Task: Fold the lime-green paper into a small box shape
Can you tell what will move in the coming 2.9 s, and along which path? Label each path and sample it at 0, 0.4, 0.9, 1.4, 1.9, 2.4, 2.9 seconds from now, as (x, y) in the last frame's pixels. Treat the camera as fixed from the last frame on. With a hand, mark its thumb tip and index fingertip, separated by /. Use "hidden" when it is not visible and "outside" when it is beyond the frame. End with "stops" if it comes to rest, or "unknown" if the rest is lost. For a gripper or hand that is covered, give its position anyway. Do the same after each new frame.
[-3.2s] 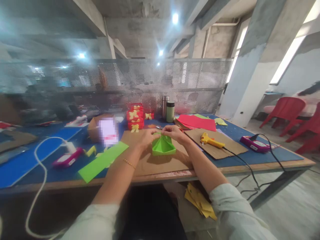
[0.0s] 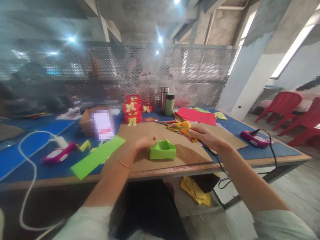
yellow hot glue gun: (186, 129) (174, 134) (171, 134) stops
right hand: (186, 130)/(186, 138) (173, 136)/(174, 143) stops

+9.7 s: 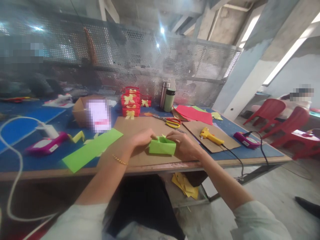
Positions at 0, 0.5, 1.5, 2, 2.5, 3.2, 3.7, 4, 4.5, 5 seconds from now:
left hand: (156, 143)/(157, 144) (157, 147)/(156, 148) (158, 146)/(155, 150) (156, 145)/(152, 150) (155, 145)/(156, 150) (156, 148)/(159, 150) stops
right hand: (170, 142)/(165, 144) (165, 143)/(162, 145) (164, 146)/(161, 145) (161, 145)/(162, 146) (161, 146)/(161, 145) (164, 146)/(163, 147) (163, 146)/(161, 146) (166, 143)/(164, 143) (167, 142)/(165, 141) (163, 142)/(167, 140)

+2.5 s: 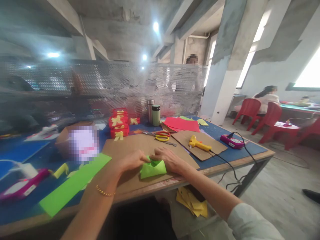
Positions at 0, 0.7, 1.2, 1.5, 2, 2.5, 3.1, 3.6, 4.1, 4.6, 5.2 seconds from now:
lime-green folded paper box: (153, 168) (155, 167) (154, 167) (155, 166) (155, 166) (156, 166) (144, 159) (144, 157) (145, 158) (147, 162) (144, 154)
left hand: (147, 165)/(148, 170) (147, 167)/(151, 169) (148, 167)/(151, 170) (148, 168)/(150, 171) (144, 168)/(149, 170) (143, 167)/(151, 169) (148, 147)/(143, 148) (148, 146)/(145, 145) (149, 149)/(145, 148) (152, 153)/(146, 153) (147, 145)/(143, 145)
right hand: (153, 164)/(153, 163) (156, 163)/(155, 164) (155, 163)/(154, 164) (158, 160)/(156, 160) (159, 158)/(157, 157) (155, 159)/(159, 157) (144, 149)/(150, 147) (147, 141)/(150, 149) (145, 148)/(150, 150) (145, 149)/(149, 151) (147, 144)/(149, 148)

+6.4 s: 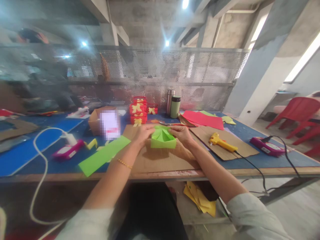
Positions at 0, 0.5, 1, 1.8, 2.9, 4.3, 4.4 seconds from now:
lime-green folded paper box: (163, 138) (162, 137) (163, 136) (166, 134) (164, 138) (164, 145) (164, 145)
left hand: (157, 131)/(158, 129) (154, 131)/(158, 127) (153, 132)/(159, 126) (153, 128)/(157, 128) (158, 129)/(159, 129) (164, 132)/(163, 137) (163, 133)/(163, 136)
right hand: (167, 130)/(165, 131) (168, 132)/(164, 128) (168, 132)/(165, 128) (168, 131)/(167, 129) (167, 129)/(170, 133) (162, 134)/(168, 138) (163, 133)/(168, 138)

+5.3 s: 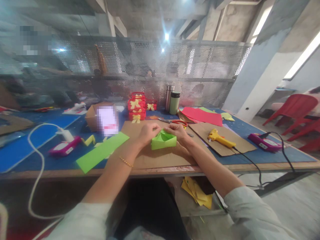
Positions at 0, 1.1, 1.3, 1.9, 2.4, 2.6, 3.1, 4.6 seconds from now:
right hand: (162, 129)/(168, 134) (164, 127)/(168, 132) (164, 127)/(169, 134) (163, 129)/(169, 133) (167, 125)/(172, 131) (168, 123)/(169, 131) (166, 126)/(169, 132) (165, 128)/(170, 132)

